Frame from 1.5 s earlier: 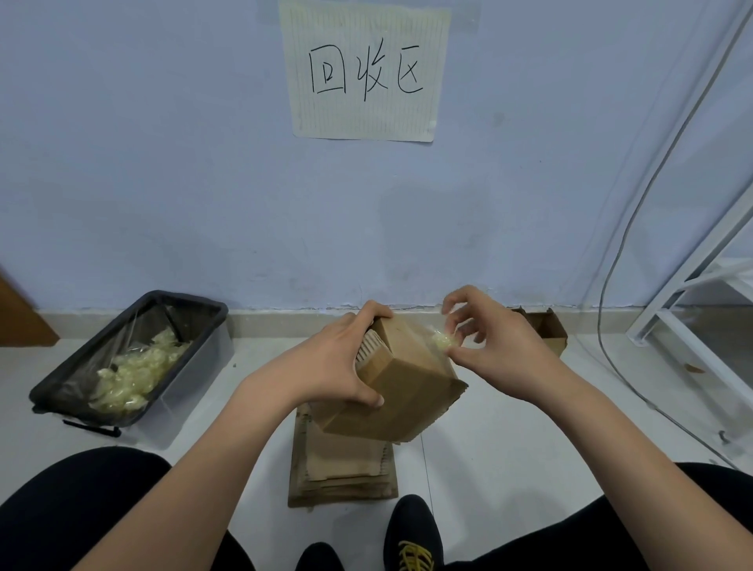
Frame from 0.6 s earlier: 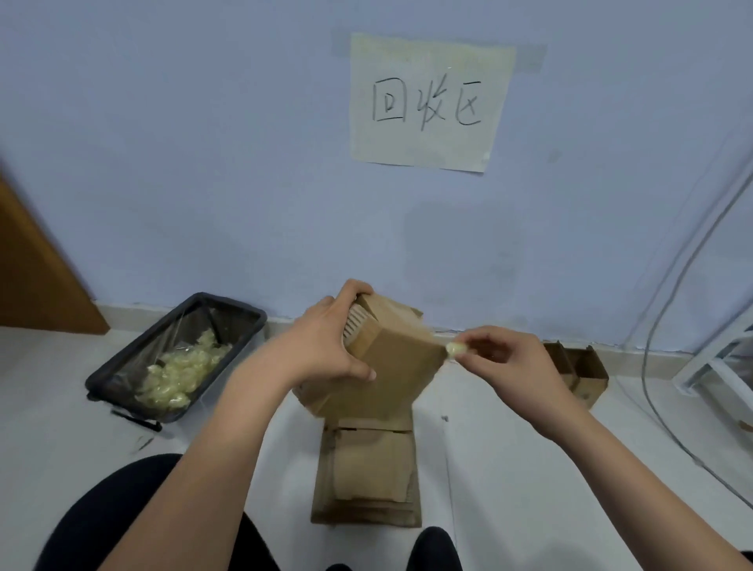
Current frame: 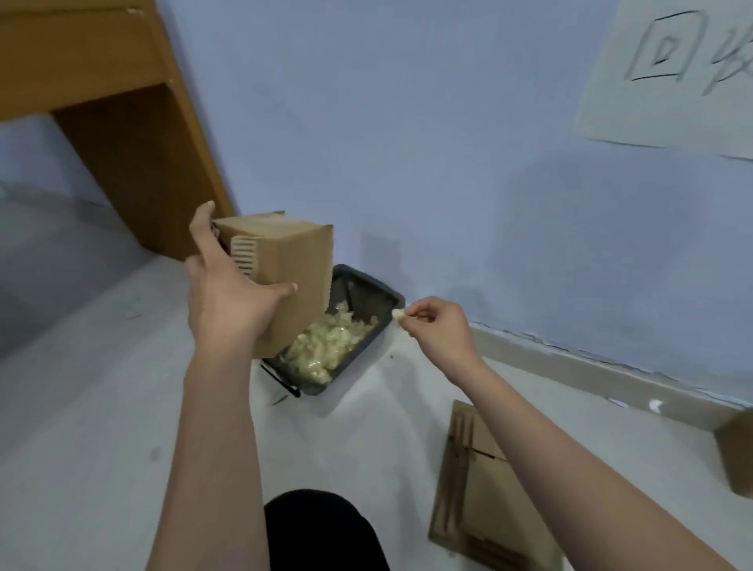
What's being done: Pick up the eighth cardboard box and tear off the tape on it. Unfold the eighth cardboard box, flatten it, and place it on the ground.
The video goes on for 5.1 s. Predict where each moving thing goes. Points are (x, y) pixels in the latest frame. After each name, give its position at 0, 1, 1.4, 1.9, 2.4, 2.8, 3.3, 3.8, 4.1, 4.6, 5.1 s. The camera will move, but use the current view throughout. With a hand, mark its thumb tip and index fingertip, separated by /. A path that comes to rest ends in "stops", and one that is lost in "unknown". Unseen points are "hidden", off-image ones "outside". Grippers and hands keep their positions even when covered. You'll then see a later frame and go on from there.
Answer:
brown cardboard box: (280, 277) (268, 299) (274, 299) (385, 291) (707, 399) (737, 432) (744, 444) outside (716, 407) (696, 391) (680, 489)
crumpled clear tape: (399, 314) (359, 327) hidden hidden hidden hidden hidden hidden hidden hidden hidden
left hand: (299, 282)/(213, 199) (284, 293)/(206, 241) (288, 294)/(212, 243) (390, 262)/(332, 237) (619, 376)/(640, 346) (675, 445)/(678, 391) (674, 437)/(635, 402) (670, 424)/(674, 468) (686, 442)/(708, 432) (672, 403)/(692, 405) (664, 453)/(642, 403)
right hand: (396, 313)/(406, 319) (367, 331)/(361, 331) (365, 323)/(365, 318) (400, 277)/(438, 266) (714, 469)/outside outside outside outside outside outside outside

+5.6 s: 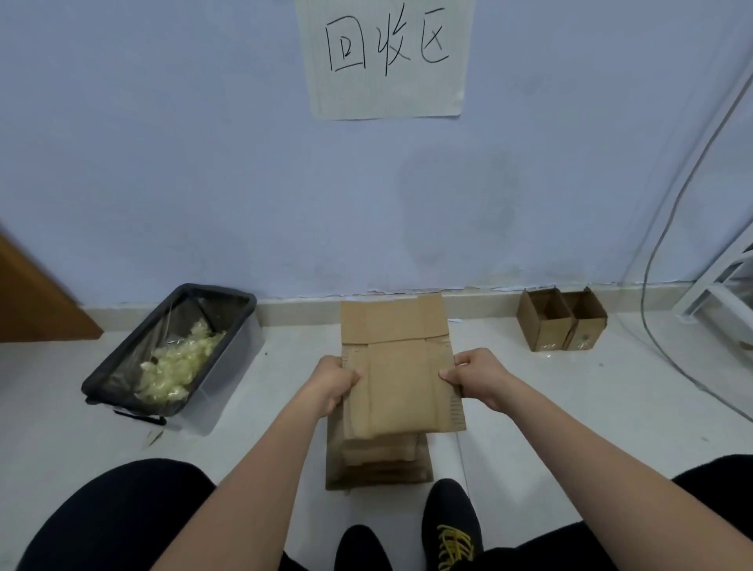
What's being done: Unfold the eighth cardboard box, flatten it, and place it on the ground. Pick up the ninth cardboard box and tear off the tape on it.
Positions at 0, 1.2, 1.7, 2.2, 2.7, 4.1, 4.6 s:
brown cardboard box: (400, 367) (379, 412) (379, 419) stops
brown cardboard box: (545, 319) (545, 319) (545, 319) (539, 315) (535, 318) (422, 325) (429, 347)
left hand: (359, 371)/(361, 372) (347, 400)/(344, 380) (457, 363)/(447, 348) (547, 327)/(543, 304) (532, 334)/(531, 324) (416, 335)/(406, 330) (462, 353)/(452, 340)
right hand: (442, 373)/(445, 376) (413, 404)/(423, 404) (502, 363)/(507, 349) (575, 332)/(569, 308) (559, 323)/(555, 322) (493, 315)/(466, 303) (488, 345)/(474, 338)

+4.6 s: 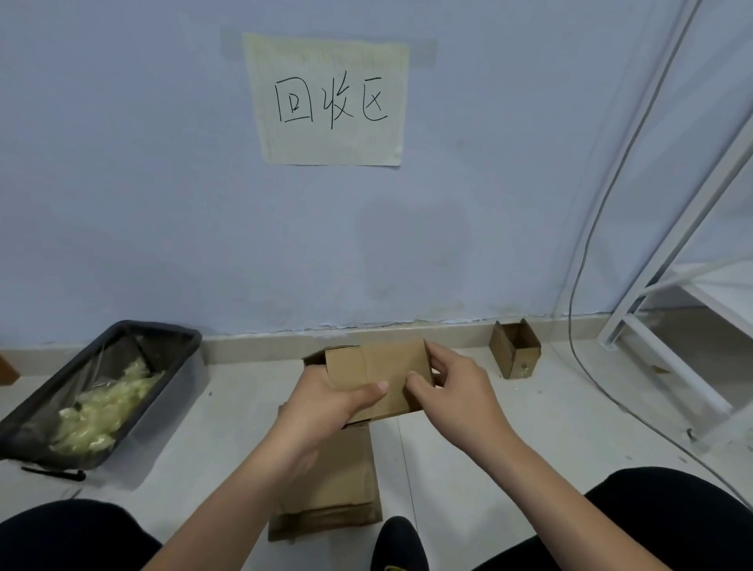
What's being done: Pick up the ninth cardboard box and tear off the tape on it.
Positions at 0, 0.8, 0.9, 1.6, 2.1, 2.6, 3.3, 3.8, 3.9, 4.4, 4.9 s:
brown cardboard box: (374, 379) (368, 390) (367, 389) (375, 386) (378, 387) (378, 382) (376, 387) (363, 373) (364, 373) (368, 393) (391, 447)
crumpled clear tape: hidden hidden hidden hidden hidden hidden (421, 378) (428, 380) (436, 370) (426, 377) (414, 391)
left hand: (391, 383)/(384, 371) (387, 397)/(382, 384) (385, 397)/(381, 383) (389, 395)/(386, 389) (393, 391)/(388, 385) (397, 383)/(376, 391) (386, 391)/(376, 400) (360, 377)/(351, 370) (359, 376)/(352, 366) (370, 384)/(326, 355) (425, 444)/(411, 379)
right hand: (415, 375)/(403, 369) (416, 386)/(409, 377) (410, 386)/(406, 379) (421, 388)/(420, 385) (416, 372)/(423, 349) (436, 354)/(436, 349) (419, 380)/(422, 387) (447, 363)/(446, 375) (456, 360)/(453, 367) (446, 368)/(421, 376) (433, 380)/(414, 376)

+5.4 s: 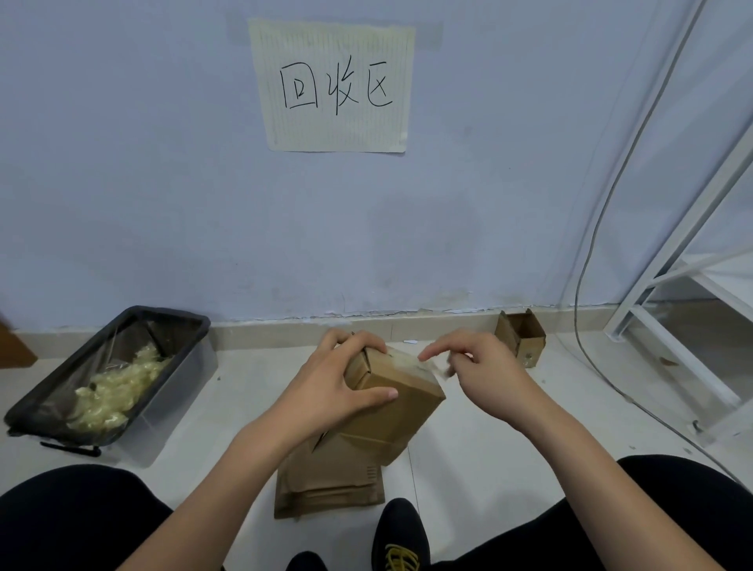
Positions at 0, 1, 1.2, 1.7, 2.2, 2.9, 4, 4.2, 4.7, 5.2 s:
brown cardboard box: (382, 406) (368, 423) (373, 423) (372, 428) (378, 430) (385, 423) (387, 433) (379, 417) stops
crumpled clear tape: (433, 366) (408, 396) (408, 387) (405, 401) (409, 400) (421, 390) (409, 394) (415, 387) (410, 398) (408, 408)
left hand: (396, 391)/(388, 352) (390, 421)/(390, 376) (392, 419)/(392, 376) (393, 428)/(394, 381) (396, 428)/(395, 383) (391, 424)/(389, 380) (397, 442)/(394, 365) (380, 434)/(378, 358) (379, 442)/(377, 367) (390, 438)/(395, 356)
right hand: (461, 353)/(420, 360) (414, 389)/(416, 390) (421, 380)/(399, 376) (412, 400)/(412, 395) (415, 398)/(413, 401) (437, 389)/(418, 371) (417, 385)/(396, 389) (435, 377)/(419, 383) (422, 392)/(419, 392) (412, 416)/(402, 406)

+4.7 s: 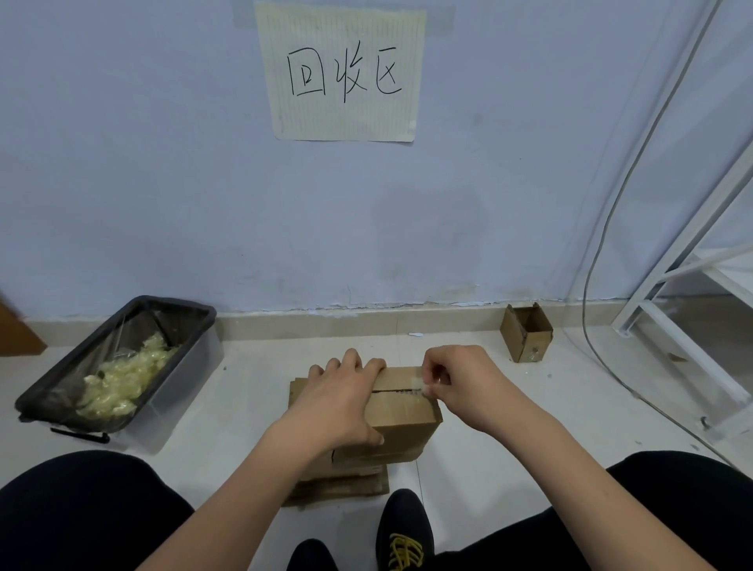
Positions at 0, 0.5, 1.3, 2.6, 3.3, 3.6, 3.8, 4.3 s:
brown cardboard box: (388, 414) (388, 411) (384, 402) (389, 402) (395, 395) (375, 385) (372, 378) (295, 321)
crumpled clear tape: (418, 390) (415, 399) (426, 374) (423, 376) (434, 364) (454, 340) (438, 349) (359, 330)
left hand: (385, 433)/(384, 358) (397, 429)/(402, 348) (378, 428)/(380, 349) (373, 429)/(378, 350) (381, 419)/(376, 339) (364, 411)/(354, 341) (363, 406)/(349, 334) (296, 343)/(266, 285)
right hand: (429, 384)/(427, 383) (420, 407)/(409, 397) (437, 371)/(419, 368) (422, 377)/(411, 374) (424, 374)/(436, 360) (438, 348)/(435, 325) (429, 349)/(426, 353) (360, 333)/(367, 324)

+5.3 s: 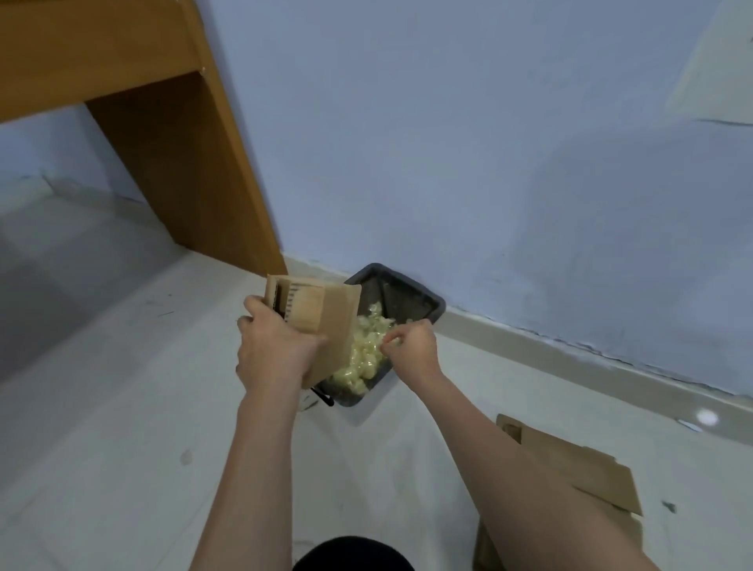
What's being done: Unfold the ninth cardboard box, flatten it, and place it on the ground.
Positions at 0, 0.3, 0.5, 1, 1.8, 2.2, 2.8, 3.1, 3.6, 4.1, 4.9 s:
brown cardboard box: (315, 326) (317, 325) (317, 325) (320, 327) (504, 344) outside outside outside outside outside outside
left hand: (328, 334)/(269, 305) (328, 335)/(271, 304) (328, 335)/(271, 304) (330, 335)/(274, 305) (536, 339)/(452, 301) outside outside/(716, 378) outside outside outside outside
right hand: (388, 346)/(383, 347) (388, 354)/(384, 352) (388, 361)/(379, 366) (382, 368)/(384, 370) (540, 328)/(560, 324) outside outside outside outside outside outside

